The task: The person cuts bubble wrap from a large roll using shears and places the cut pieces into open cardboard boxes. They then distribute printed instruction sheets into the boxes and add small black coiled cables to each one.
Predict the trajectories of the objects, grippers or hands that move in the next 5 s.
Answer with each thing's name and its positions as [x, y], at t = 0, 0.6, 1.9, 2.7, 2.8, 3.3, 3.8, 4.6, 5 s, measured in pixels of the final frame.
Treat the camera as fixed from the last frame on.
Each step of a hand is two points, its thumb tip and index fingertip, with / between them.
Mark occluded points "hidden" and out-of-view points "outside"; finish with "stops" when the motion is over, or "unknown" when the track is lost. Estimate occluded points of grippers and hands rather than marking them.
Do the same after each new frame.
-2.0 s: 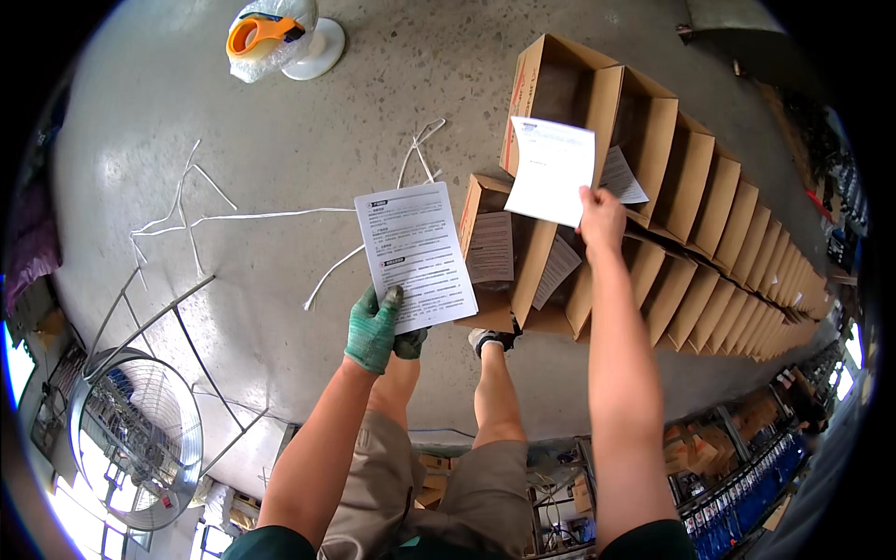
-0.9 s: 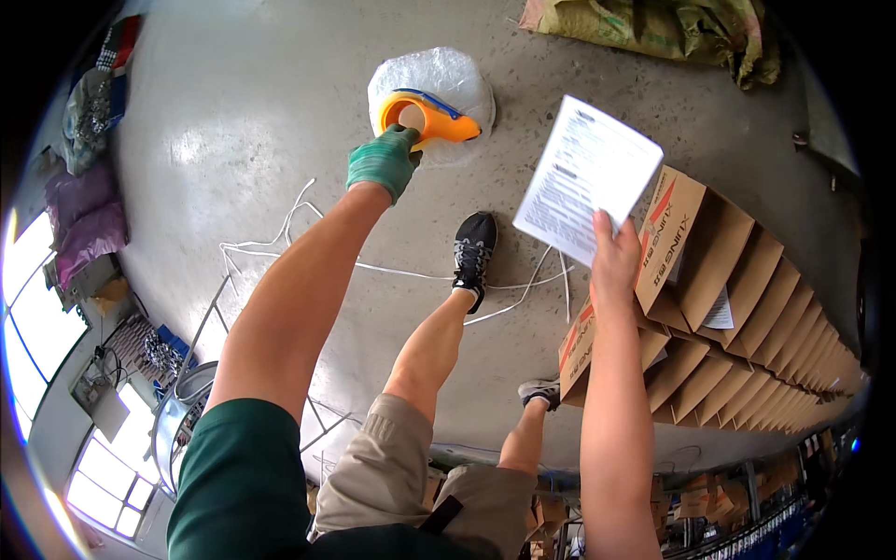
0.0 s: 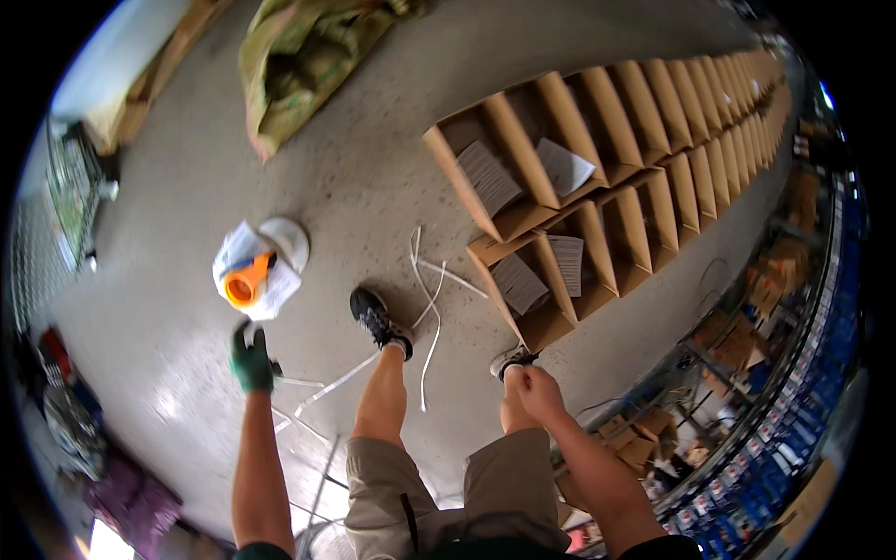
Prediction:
left hand: [259, 330]/[250, 321] [736, 391]/[737, 375] [823, 319]/[822, 317] [845, 273]/[847, 278] [844, 263]/[846, 267] [839, 222]/[841, 220] [842, 193]/[843, 192] [835, 164]/[835, 163] [813, 147]/[811, 145]
right hand: [519, 379]/[520, 374] [692, 470]/[706, 452] [805, 327]/[803, 325] [852, 266]/[851, 256] [848, 255]/[848, 249] [836, 216]/[835, 209] [835, 191]/[834, 186] [831, 147]/[825, 141] [803, 136]/[802, 134]

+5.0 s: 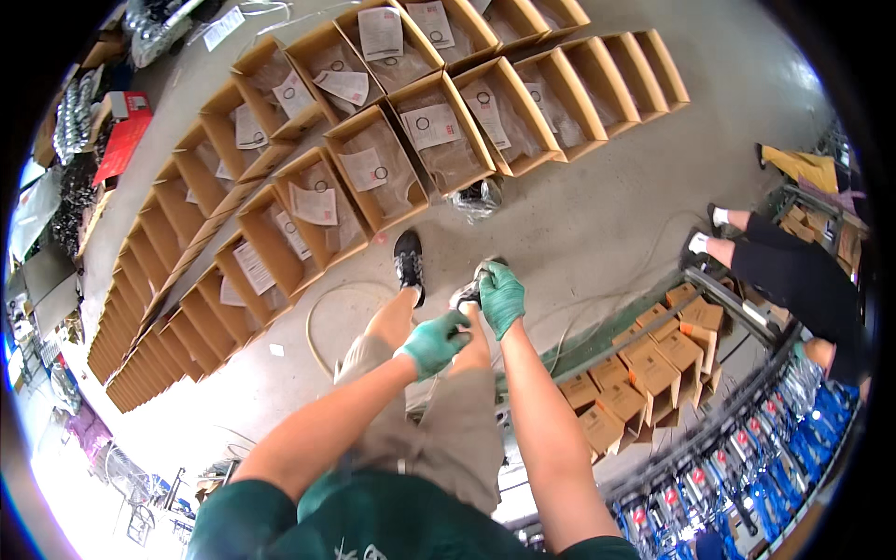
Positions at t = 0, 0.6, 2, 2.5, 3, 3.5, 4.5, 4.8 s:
bunch of black coiled cables: hidden hidden hidden [472, 201] [491, 206] [436, 296] [223, 509] [189, 489]
left hand: [465, 337]/[466, 324] [461, 188]/[458, 186] [465, 200]/[467, 198] [458, 198]/[459, 198] [455, 209]/[463, 216] [438, 314]/[433, 268] [223, 507]/[218, 500] [188, 484]/[185, 477]
right hand: [483, 272]/[484, 262] [471, 193]/[480, 179] [470, 204]/[469, 193] [470, 202]/[470, 186] [492, 205]/[492, 196] [430, 314]/[427, 286] [227, 523]/[217, 505] [190, 502]/[182, 485]

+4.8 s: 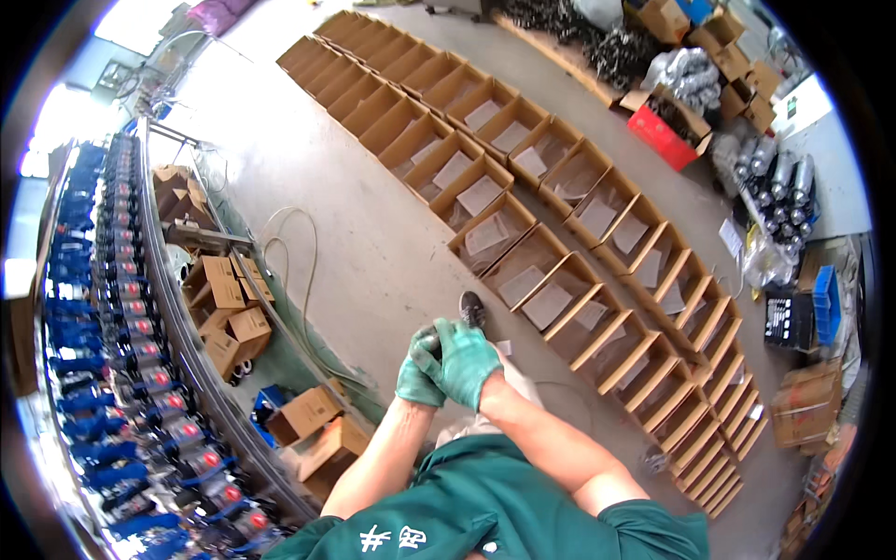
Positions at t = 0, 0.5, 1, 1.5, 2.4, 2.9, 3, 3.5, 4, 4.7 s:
bunch of black coiled cables: [433, 343] [379, 155] [359, 137] [382, 161] [406, 168] [411, 177] [411, 179] [417, 187] [420, 197] [412, 201]
printed instruction sheet: hidden [507, 260] [507, 260] [507, 260] [510, 223] [467, 202] stops
instruction sheet with red stamp: hidden [521, 307] [521, 307] [521, 307] [521, 307] [521, 307] [521, 307] [487, 269] [486, 255] [488, 246]
left hand: [433, 333]/[436, 320] [384, 161]/[387, 157] [364, 132]/[368, 132] [385, 159]/[390, 163] [408, 167]/[413, 171] [413, 175]/[419, 179] [413, 177]/[418, 181] [418, 186]/[424, 190] [420, 194]/[426, 200] [414, 200]/[420, 205]
right hand: [414, 352]/[441, 329] [373, 145]/[385, 139] [419, 152]/[418, 157] [462, 180]/[467, 179] [488, 201]/[495, 205] [454, 210]/[462, 205] [466, 225]/[473, 223] [478, 252]/[475, 259] [477, 249]/[485, 259] [480, 272]/[492, 276]

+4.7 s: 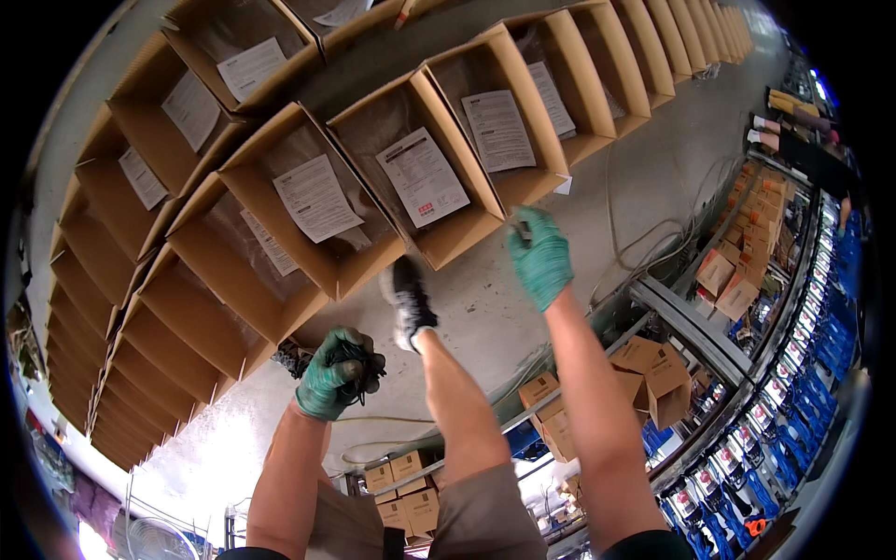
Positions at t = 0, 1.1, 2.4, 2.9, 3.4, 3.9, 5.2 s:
bunch of black coiled cables: [357, 370] [514, 249] [512, 227] [454, 217] [450, 203] [335, 245] [358, 186]
printed instruction sheet: [497, 130] [488, 155] [484, 145] stops
left hand: [359, 370]/[359, 345] [531, 254]/[515, 233] [522, 226]/[511, 206] [479, 213]/[467, 190] [463, 213]/[448, 188] [367, 261]/[328, 243] [381, 189]/[328, 175]
right hand: [504, 222]/[511, 198] [499, 128]/[492, 125] [454, 20]/[445, 10] outside outside outside outside

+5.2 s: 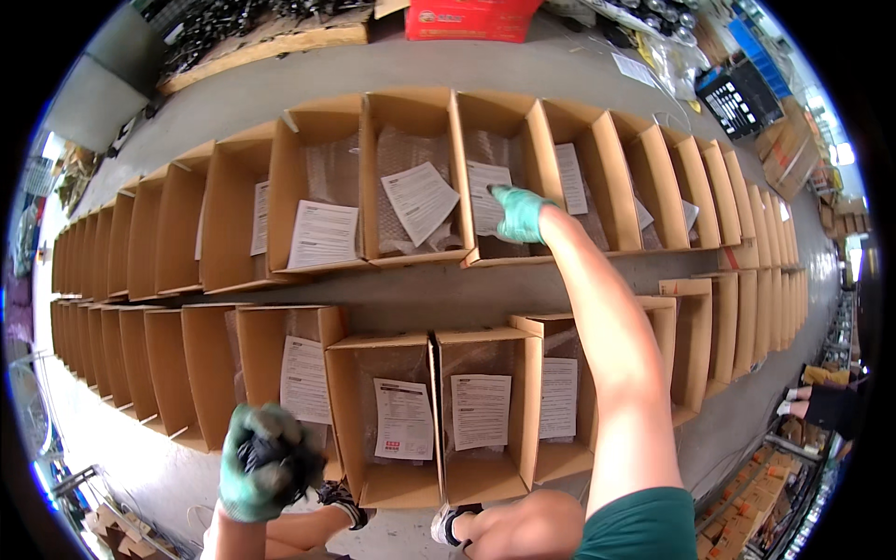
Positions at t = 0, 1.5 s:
bunch of black coiled cables: [277, 462] [293, 388]
left hand: [285, 482]/[267, 430] [292, 377]/[296, 342]
right hand: [515, 218]/[496, 194] [371, 344]/[376, 345]

